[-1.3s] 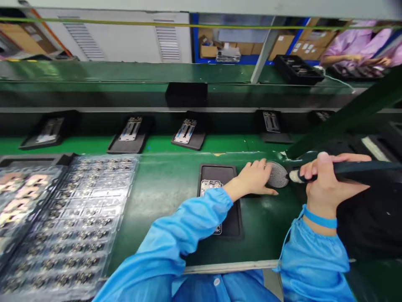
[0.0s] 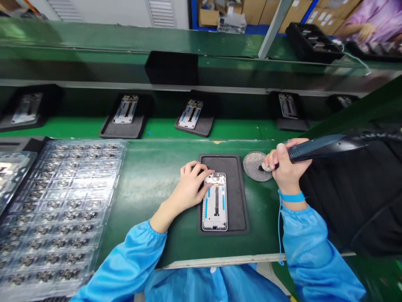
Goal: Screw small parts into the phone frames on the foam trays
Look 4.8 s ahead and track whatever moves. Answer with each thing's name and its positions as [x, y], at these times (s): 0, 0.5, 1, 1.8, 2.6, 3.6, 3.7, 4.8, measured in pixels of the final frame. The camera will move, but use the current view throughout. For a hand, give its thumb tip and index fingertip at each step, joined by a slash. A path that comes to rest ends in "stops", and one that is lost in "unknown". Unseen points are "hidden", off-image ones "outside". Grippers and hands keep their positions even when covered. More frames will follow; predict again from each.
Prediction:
dark electric screwdriver: [311, 149] [301, 150] [297, 153] [258, 155] [260, 162] [316, 147] [316, 147] [278, 161]
black foam tray with phone frame: [196, 115] [196, 115] [196, 115] [196, 115] [196, 115] [226, 113] [226, 116] [233, 207]
left hand: [209, 182]/[214, 173] [213, 183]/[218, 173] [215, 180]/[223, 175] [220, 181]/[224, 176] [211, 157]/[216, 149] [208, 114]/[204, 109] [203, 117]/[202, 117] [212, 188]/[210, 168]
right hand: [276, 143]/[287, 147] [272, 145]/[283, 149] [264, 150]/[278, 152] [224, 160]/[240, 157] [224, 161]/[238, 161] [287, 140]/[292, 144] [285, 140]/[290, 145] [235, 166]/[246, 162]

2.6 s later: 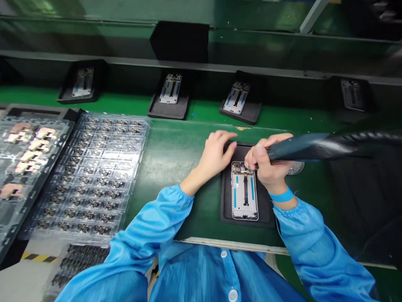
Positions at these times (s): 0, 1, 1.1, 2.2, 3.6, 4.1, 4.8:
dark electric screwdriver: [301, 148] [371, 139] [370, 139] [334, 145] hidden [347, 169] [360, 167]
black foam tray with phone frame: [242, 99] [254, 95] [257, 97] [254, 169] stops
left hand: [232, 142]/[237, 135] [232, 95]/[228, 89] [227, 98]/[226, 98] [230, 173]/[230, 153] [111, 174]/[105, 176] [208, 192]/[220, 189] [239, 221]/[245, 210]
right hand: [257, 143]/[270, 145] [333, 128]/[334, 135] [331, 127]/[331, 135] [277, 146]/[283, 146] unknown

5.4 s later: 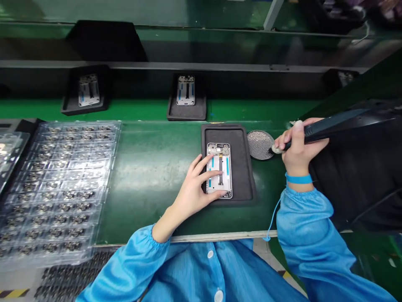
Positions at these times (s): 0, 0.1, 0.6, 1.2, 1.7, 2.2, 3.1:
dark electric screwdriver: [327, 128] [325, 127] [321, 128] [330, 136] [280, 187] [275, 193] hidden
left hand: [222, 192]/[222, 174] [220, 191]/[222, 174] [219, 192]/[222, 175] [220, 191]/[224, 176] [222, 192]/[227, 178] [222, 192]/[228, 178] [199, 165]/[199, 156]
right hand: [297, 121]/[302, 128] [296, 121]/[300, 128] [291, 122]/[297, 130] [297, 128]/[304, 134] [242, 200]/[249, 189] [236, 200]/[243, 191] unknown

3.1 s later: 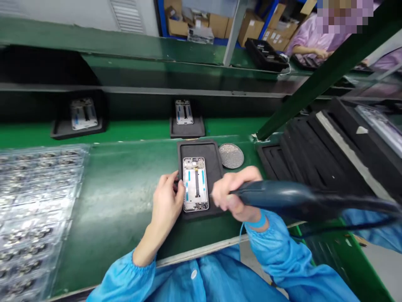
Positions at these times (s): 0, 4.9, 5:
left hand: [179, 182]/[179, 173] [209, 249]/[215, 251] [210, 214]/[212, 216]

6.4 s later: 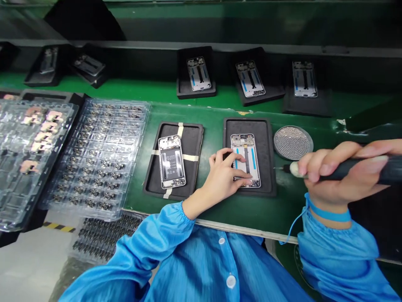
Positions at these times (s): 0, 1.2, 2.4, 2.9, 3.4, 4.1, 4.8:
dark electric screwdriver: hidden [320, 192] [397, 161] outside outside [385, 124] [391, 138]
black foam tray with phone frame: [306, 86] [306, 86] [328, 84] [338, 74] [293, 74] [241, 182] [245, 184]
left hand: [248, 182]/[250, 181] [219, 164]/[222, 152] [298, 105]/[299, 103] [311, 94]/[313, 95] [232, 118]/[240, 122] [224, 212]/[230, 209] [231, 154]/[235, 140]

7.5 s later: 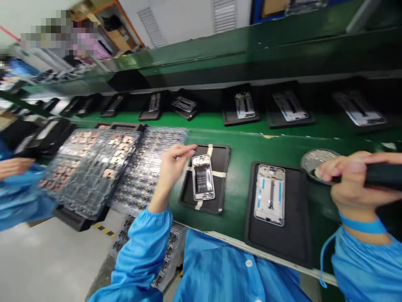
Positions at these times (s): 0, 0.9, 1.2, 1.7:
dark electric screwdriver: [374, 175] outside outside outside
left hand: [192, 154]/[197, 151] [267, 215]/[271, 212] [269, 209]/[271, 202] [265, 198]/[271, 195]
right hand: [340, 160]/[372, 163] [349, 153]/[369, 156] outside outside

